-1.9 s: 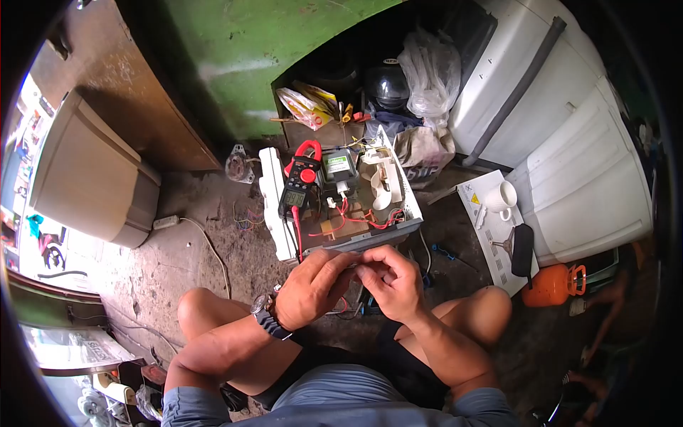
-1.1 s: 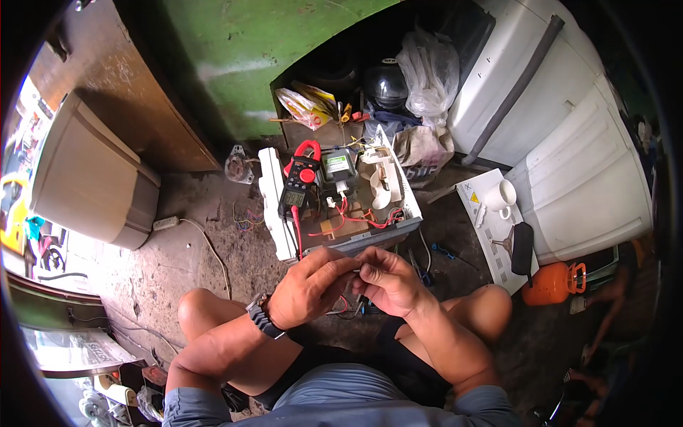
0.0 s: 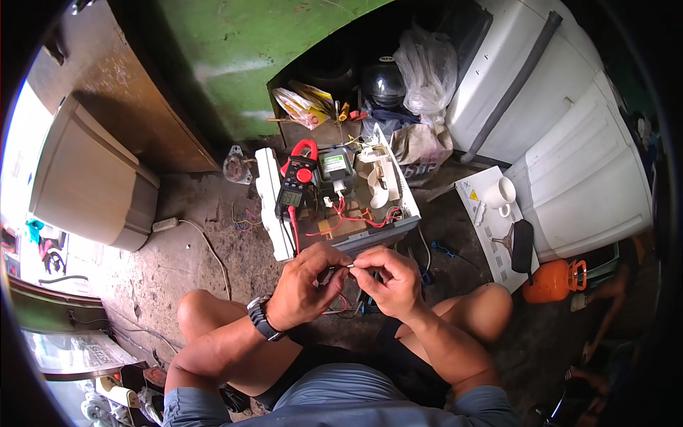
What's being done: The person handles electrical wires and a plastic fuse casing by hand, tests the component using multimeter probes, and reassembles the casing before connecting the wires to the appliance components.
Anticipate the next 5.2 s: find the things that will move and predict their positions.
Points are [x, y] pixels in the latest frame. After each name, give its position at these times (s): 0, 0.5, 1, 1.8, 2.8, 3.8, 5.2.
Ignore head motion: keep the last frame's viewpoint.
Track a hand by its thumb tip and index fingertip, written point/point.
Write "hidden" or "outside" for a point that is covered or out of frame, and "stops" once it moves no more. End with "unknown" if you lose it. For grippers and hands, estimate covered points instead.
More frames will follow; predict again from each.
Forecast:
small glass fuse: [344, 267] [345, 264] [344, 262] [345, 222] [360, 224] hidden hidden
left hand: [343, 270]/[345, 262] [340, 272]/[341, 261] [339, 268]/[338, 260] [342, 241]/[341, 230] [354, 235]/[352, 226] [348, 234]/[349, 225] [352, 239]/[351, 227]
right hand: [353, 272]/[357, 262] [350, 267]/[355, 261] [349, 267]/[351, 258] [362, 226]/[364, 211] [370, 234]/[371, 226] stops

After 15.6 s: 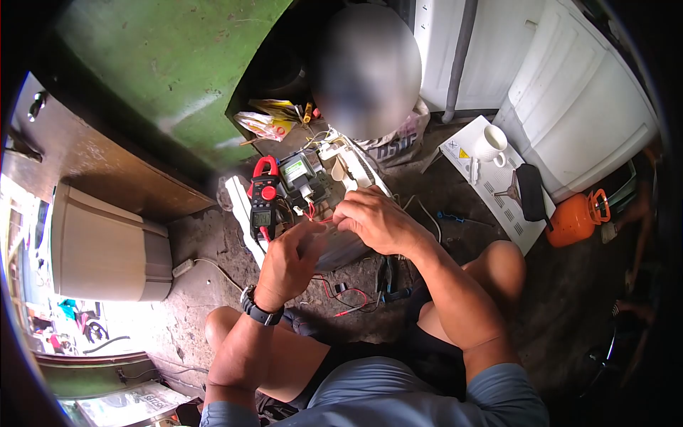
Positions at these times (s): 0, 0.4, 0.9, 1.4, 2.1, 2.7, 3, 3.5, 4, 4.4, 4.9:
small glass fuse: [323, 223] [324, 222] hidden hidden hidden [307, 250] [306, 248] [314, 269] [322, 290] [309, 250] [308, 239]
left hand: [322, 244]/[320, 228] [319, 243]/[318, 228] [313, 253]/[317, 230] [310, 254]/[308, 242] [270, 246]/[273, 253] [317, 254]/[310, 244] [313, 250]/[310, 241] [310, 249]/[313, 239] [331, 283]/[330, 275] [315, 250]/[314, 241] [321, 242]/[314, 236]
right hand: [340, 226]/[342, 223] [342, 225]/[344, 222] [333, 241]/[323, 225] [327, 243]/[325, 236] [330, 244]/[331, 237] [331, 242]/[330, 236] [331, 241]/[326, 232] [335, 241]/[332, 235] [328, 243]/[328, 234] [327, 243]/[328, 234] [332, 240]/[329, 226]

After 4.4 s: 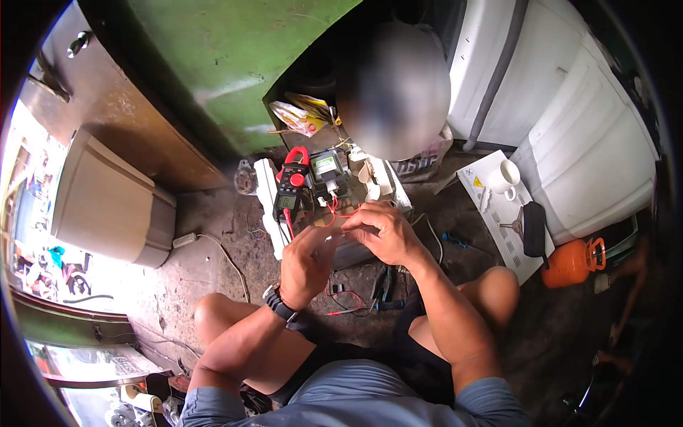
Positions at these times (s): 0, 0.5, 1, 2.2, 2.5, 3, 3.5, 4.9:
small glass fuse: [329, 238] [329, 228] [324, 225] [320, 229] [320, 230] [321, 229] [318, 230] [332, 232]

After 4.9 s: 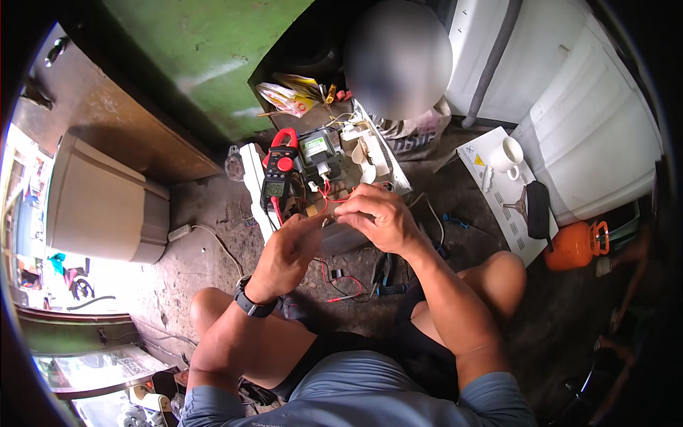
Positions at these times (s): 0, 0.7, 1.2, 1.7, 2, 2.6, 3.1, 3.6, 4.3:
left hand: [317, 235]/[324, 215] [318, 229]/[324, 229] [318, 233]/[321, 229] [323, 232]/[320, 224] [319, 229]/[317, 223] [322, 228]/[319, 220] stops

